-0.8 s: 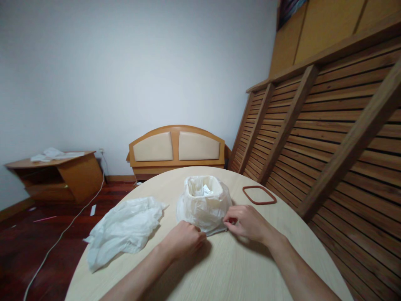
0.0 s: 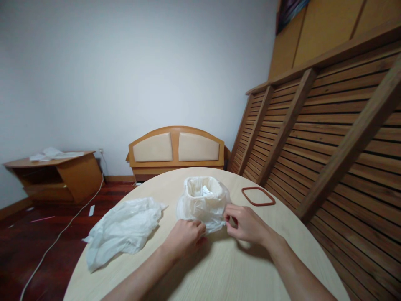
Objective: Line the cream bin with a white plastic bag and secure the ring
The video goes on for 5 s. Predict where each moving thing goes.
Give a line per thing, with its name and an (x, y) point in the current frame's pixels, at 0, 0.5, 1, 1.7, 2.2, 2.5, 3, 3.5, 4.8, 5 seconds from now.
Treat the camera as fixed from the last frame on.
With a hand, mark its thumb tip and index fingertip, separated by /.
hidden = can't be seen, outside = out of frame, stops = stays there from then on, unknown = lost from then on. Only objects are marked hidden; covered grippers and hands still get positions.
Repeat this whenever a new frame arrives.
white plastic bag with crumpled paper inside: (204, 204) (208, 201) (205, 199) (206, 198) (208, 201) (212, 205) (210, 207) (212, 206) (205, 201) (203, 196)
left hand: (204, 239)/(202, 236) (193, 215)/(195, 214) (177, 201)/(181, 198) (191, 206)/(195, 197) (193, 209)/(198, 207) (195, 210)/(198, 211) (196, 211)/(199, 213) (198, 214)/(200, 216) (192, 206)/(196, 198) (198, 217)/(204, 203)
right hand: (231, 224)/(228, 226) (231, 203)/(229, 204) (235, 199)/(233, 199) (229, 203)/(225, 196) (231, 200)/(227, 200) (238, 193)/(236, 193) (231, 196)/(227, 195) (230, 195)/(227, 197) (215, 231)/(203, 230) (215, 231)/(201, 227)

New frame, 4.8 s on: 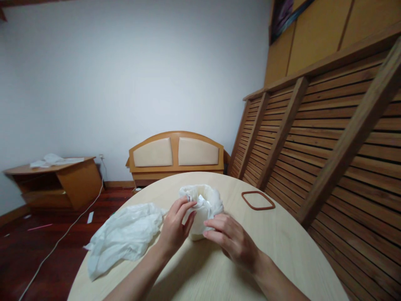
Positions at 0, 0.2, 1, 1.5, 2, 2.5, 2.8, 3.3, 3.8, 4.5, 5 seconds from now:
white plastic bag with crumpled paper inside: (204, 206) (202, 201) (201, 206) (202, 207) (207, 212) (207, 212) (207, 212) (208, 212) (212, 216) (207, 220) (207, 223)
left hand: (192, 211)/(196, 204) (198, 222)/(203, 208) (192, 221)/(199, 218) (193, 217)/(200, 217) (191, 215)/(199, 214) (191, 215)/(199, 215) (191, 215)/(199, 215) (190, 216)/(199, 216) (196, 219)/(203, 217) (195, 217)/(202, 218) (195, 220)/(200, 221)
right hand: (214, 235)/(202, 234) (214, 235)/(201, 231) (222, 212)/(220, 211) (226, 212)/(222, 211) (232, 208)/(234, 199) (239, 195)/(236, 195) (232, 201)/(232, 194) (235, 197)/(233, 196) (229, 210)/(227, 204) (211, 257)/(199, 259) (204, 194)/(204, 200)

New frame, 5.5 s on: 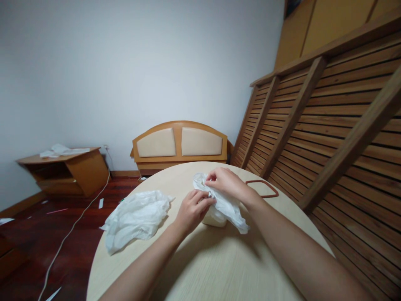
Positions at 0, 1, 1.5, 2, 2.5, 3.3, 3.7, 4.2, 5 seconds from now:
white plastic bag with crumpled paper inside: (221, 203) (220, 180) (208, 181) (212, 179) (213, 182) (211, 179) (209, 179) (214, 179) (215, 180)
left hand: (210, 202)/(215, 202) (196, 173)/(199, 172) (186, 170)/(187, 170) (199, 170)/(197, 163) (211, 178)/(211, 179) (194, 168)/(193, 169) (193, 168)/(191, 169) (199, 170)/(199, 171) (210, 178)/(213, 177)
right hand: (207, 182)/(205, 184) (245, 163)/(236, 161) (212, 208)/(209, 182) (220, 176)/(215, 173) (218, 179)/(213, 171) (223, 194)/(225, 178) (229, 180)/(225, 175) (231, 172)/(227, 164) (220, 188)/(215, 166)

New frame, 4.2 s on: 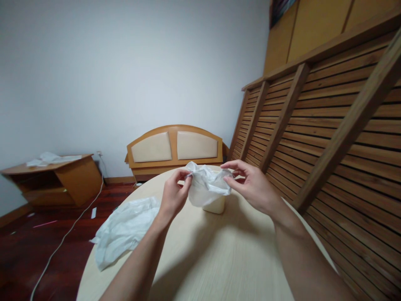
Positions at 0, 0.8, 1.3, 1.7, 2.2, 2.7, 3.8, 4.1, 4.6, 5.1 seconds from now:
white plastic bag with crumpled paper inside: (207, 184) (207, 185) (210, 186) (208, 189) (204, 187) (208, 186) (232, 174) (228, 177) (225, 186) (229, 199)
small cream plastic bin: (214, 203) (214, 203) (214, 203) (214, 203) (214, 203) (214, 203) (212, 198) (204, 194) (201, 191) (206, 192)
left hand: (192, 176)/(192, 176) (203, 183)/(206, 182) (207, 186)/(204, 171) (206, 192)/(210, 179) (201, 183)/(199, 180) (217, 193)/(215, 189) (201, 191)/(203, 189) (197, 188)/(199, 187) (197, 187)/(200, 187) (204, 193)/(207, 193)
right hand: (223, 177)/(219, 169) (212, 194)/(207, 171) (216, 184)/(209, 177) (217, 196)/(205, 177) (213, 195)/(208, 178) (210, 196)/(205, 184) (264, 166)/(253, 157) (263, 163)/(256, 168) (239, 185)/(242, 192) (214, 195)/(221, 165)

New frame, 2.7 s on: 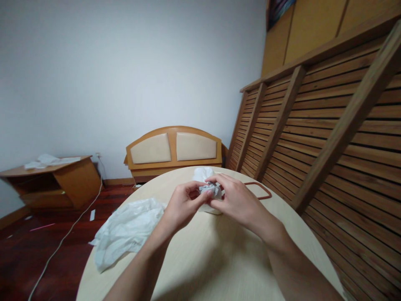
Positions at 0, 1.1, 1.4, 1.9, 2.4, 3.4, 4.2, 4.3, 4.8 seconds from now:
white plastic bag with crumpled paper inside: (207, 186) (230, 175) (226, 178) (224, 186) (227, 199) (224, 196) (225, 200) (225, 194) (229, 179)
small cream plastic bin: (212, 210) (210, 198) (202, 195) (200, 192) (204, 193) (204, 193) (203, 192) (203, 192) (200, 191)
left hand: (215, 193)/(213, 189) (201, 191)/(203, 190) (196, 189)/(198, 188) (196, 188)/(199, 187) (203, 194)/(206, 194) (207, 196)/(209, 196) (202, 191)/(204, 193) (201, 192)/(204, 193) (196, 190)/(198, 190)
right hand: (209, 197)/(204, 185) (261, 167)/(250, 158) (261, 164)/(254, 168) (237, 186)/(240, 193) (213, 196)/(220, 166) (214, 207)/(215, 174) (224, 191)/(211, 177) (227, 187)/(215, 174) (241, 169)/(233, 159)

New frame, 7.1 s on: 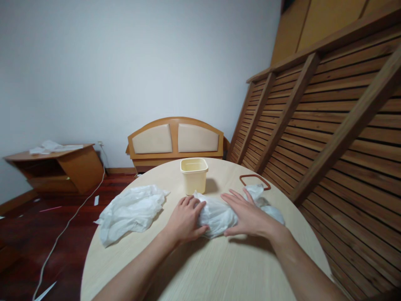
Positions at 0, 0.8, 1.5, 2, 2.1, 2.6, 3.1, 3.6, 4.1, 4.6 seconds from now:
white plastic bag with crumpled paper inside: (218, 216) (217, 217) (212, 215) (213, 215) (214, 214) (217, 210) (215, 209) (210, 212) stops
left hand: (207, 228)/(208, 203) (217, 229)/(214, 206) (199, 221)/(204, 206) (204, 218)/(210, 217) (203, 216)/(210, 216) (206, 227)/(214, 216) (206, 219)/(210, 213) (213, 227)/(207, 210) (206, 220)/(206, 206) (213, 225)/(209, 210)
right hand: (228, 237)/(220, 199) (219, 228)/(216, 213) (253, 194)/(245, 189) (250, 209)/(243, 188) (253, 200)/(246, 182) (258, 188)/(253, 193) (260, 182)/(258, 177) (215, 236)/(208, 196) (212, 229)/(208, 202) (220, 215)/(217, 215)

